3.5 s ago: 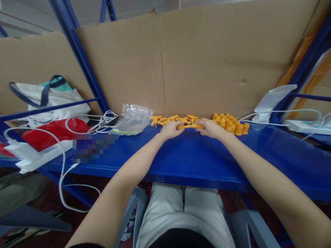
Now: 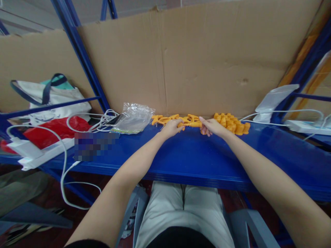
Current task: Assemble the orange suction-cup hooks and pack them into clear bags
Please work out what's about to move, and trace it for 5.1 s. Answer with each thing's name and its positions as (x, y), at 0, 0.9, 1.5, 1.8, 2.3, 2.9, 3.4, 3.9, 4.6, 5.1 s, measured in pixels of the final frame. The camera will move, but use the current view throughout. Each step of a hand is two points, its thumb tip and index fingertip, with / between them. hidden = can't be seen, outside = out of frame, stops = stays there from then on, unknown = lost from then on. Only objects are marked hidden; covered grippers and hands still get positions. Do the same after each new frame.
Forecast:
orange hook arm: (185, 125) (185, 124) (194, 112) (202, 118) (201, 122) (200, 121) (200, 121) (200, 121) (200, 121) hidden
orange suction-cup base: (197, 124) (197, 124) (206, 113) (210, 117) (208, 128) stops
orange hook arm: hidden hidden hidden hidden hidden hidden hidden (191, 117) (189, 111) (186, 116)
orange suction-cup base: hidden hidden hidden hidden hidden (215, 124) (214, 123) (214, 123) (213, 124) (207, 118)
left hand: (183, 126)/(183, 125) (183, 127)/(184, 125) (182, 124)/(182, 113) (181, 126)/(183, 117) (181, 127)/(184, 122) (182, 127)/(185, 124) (183, 128)/(186, 128) (188, 125)/(195, 121) (192, 116)/(193, 117) (186, 112)/(186, 115)
right hand: (197, 118)/(199, 127) (196, 118)/(199, 128) (203, 110)/(206, 113) (205, 118)/(209, 115) (206, 132)/(204, 128) (217, 126)/(215, 121) (215, 122)/(215, 121) (213, 123)/(213, 122) (212, 125)/(211, 122) (204, 119)/(204, 114)

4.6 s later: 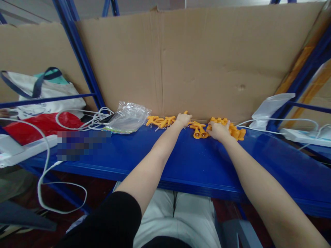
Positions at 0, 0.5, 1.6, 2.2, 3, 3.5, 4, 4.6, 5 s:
orange hook arm: (186, 114) (182, 119) (183, 131) (178, 129) (178, 128) (178, 129) (178, 129) (179, 126) (179, 125)
orange suction-cup base: (209, 128) (204, 122) (191, 132) (189, 131) (196, 127) (197, 126) (195, 127) (194, 126) (194, 125)
left hand: (189, 119)/(190, 120) (183, 114)/(183, 118) (186, 135)/(183, 137) (176, 126)/(178, 122) (175, 130)/(176, 129) (175, 130)/(177, 130) (176, 131)/(178, 130) (178, 127)/(177, 123) (178, 128)/(176, 122)
right hand: (208, 129)/(207, 127) (200, 123)/(201, 117) (188, 134)/(188, 132) (189, 135)/(188, 132) (197, 131)/(196, 127) (201, 129)/(198, 125) (198, 130)/(194, 126) (195, 128)/(191, 123) (195, 128)/(192, 119)

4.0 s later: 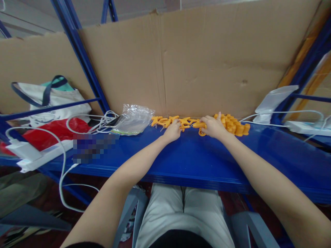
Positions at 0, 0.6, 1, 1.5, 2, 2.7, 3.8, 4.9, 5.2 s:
left hand: (180, 129)/(182, 129) (182, 126)/(181, 121) (182, 126)/(180, 121) (182, 128)/(181, 123) stops
right hand: (202, 127)/(198, 124) (199, 126)/(195, 121) (199, 126)/(195, 117) (197, 123)/(198, 119) (197, 124)/(198, 125) (198, 118)/(201, 128) (196, 124)/(198, 123) (197, 124)/(199, 124) (197, 122)/(200, 127)

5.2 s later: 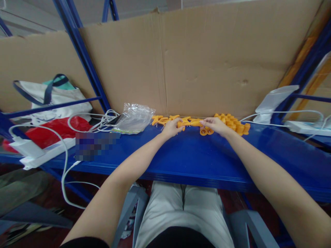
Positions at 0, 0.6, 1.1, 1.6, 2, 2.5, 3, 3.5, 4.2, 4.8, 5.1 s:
orange hook arm: (184, 124) (184, 123) (184, 122) (184, 122) (190, 113) (192, 121) (194, 122) (198, 123) stops
orange suction-cup base: (197, 123) (197, 122) (197, 122) (197, 122) (204, 113) (204, 125) (197, 131) (196, 132) stops
orange hook arm: hidden hidden hidden hidden hidden hidden hidden hidden (194, 120) (198, 114) (195, 108)
left hand: (184, 127)/(183, 123) (184, 126)/(183, 123) (184, 126)/(183, 121) (183, 125)/(182, 120) (186, 130)/(187, 116) (186, 132)/(188, 125) (186, 134)/(187, 132) (186, 132)/(187, 128) (191, 123)/(192, 123) (193, 120)/(193, 120) (191, 109)/(191, 110)
right hand: (197, 122)/(200, 126) (198, 124)/(200, 121) (199, 118)/(204, 130) (199, 117)/(204, 129) (202, 113)/(206, 113) (199, 128)/(200, 123) (197, 130)/(198, 131) (194, 131)/(201, 133) (205, 125)/(204, 125) (201, 125)/(200, 128) (196, 133)/(196, 125)

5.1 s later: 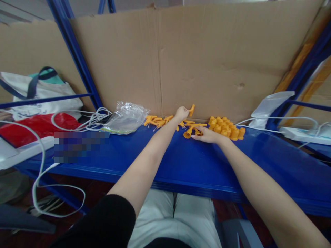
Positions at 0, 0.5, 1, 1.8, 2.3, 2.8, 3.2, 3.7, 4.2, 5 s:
orange hook arm: (191, 110) (174, 115) (174, 133) (177, 136) (177, 136) (177, 136) (177, 137) (179, 131) (180, 132) (178, 128)
orange suction-cup base: hidden hidden hidden (219, 139) (219, 139) (215, 137) (216, 136) (207, 126) (203, 129) (200, 124)
left hand: (187, 110)/(187, 112) (176, 110)/(173, 113) (178, 123)/(174, 124) (180, 133)/(177, 135) (180, 134)/(176, 135) (180, 134)/(175, 135) (180, 134)/(175, 135) (178, 135)/(176, 136) (178, 136)/(177, 136) (177, 130)/(176, 131)
right hand: (190, 136)/(191, 128) (190, 136)/(191, 128) (205, 121)/(203, 120) (214, 129)/(218, 126) (211, 125)/(214, 123) (206, 132)/(209, 135) (210, 131)/(211, 136) (205, 130)/(204, 126) (204, 133)/(200, 128) (199, 128)/(197, 125)

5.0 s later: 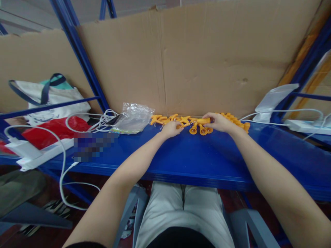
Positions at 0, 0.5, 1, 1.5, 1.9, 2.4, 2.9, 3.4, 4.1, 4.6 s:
orange suction-cup base: (205, 121) (198, 122) stops
right hand: (204, 125)/(201, 121) (199, 125)/(194, 121) (197, 127)/(194, 123) (199, 126)/(193, 122) (198, 128)/(198, 120) (197, 119)/(199, 122) (196, 122)/(198, 126) (196, 125)/(198, 126) (197, 126)/(197, 123) (196, 122)/(196, 125)

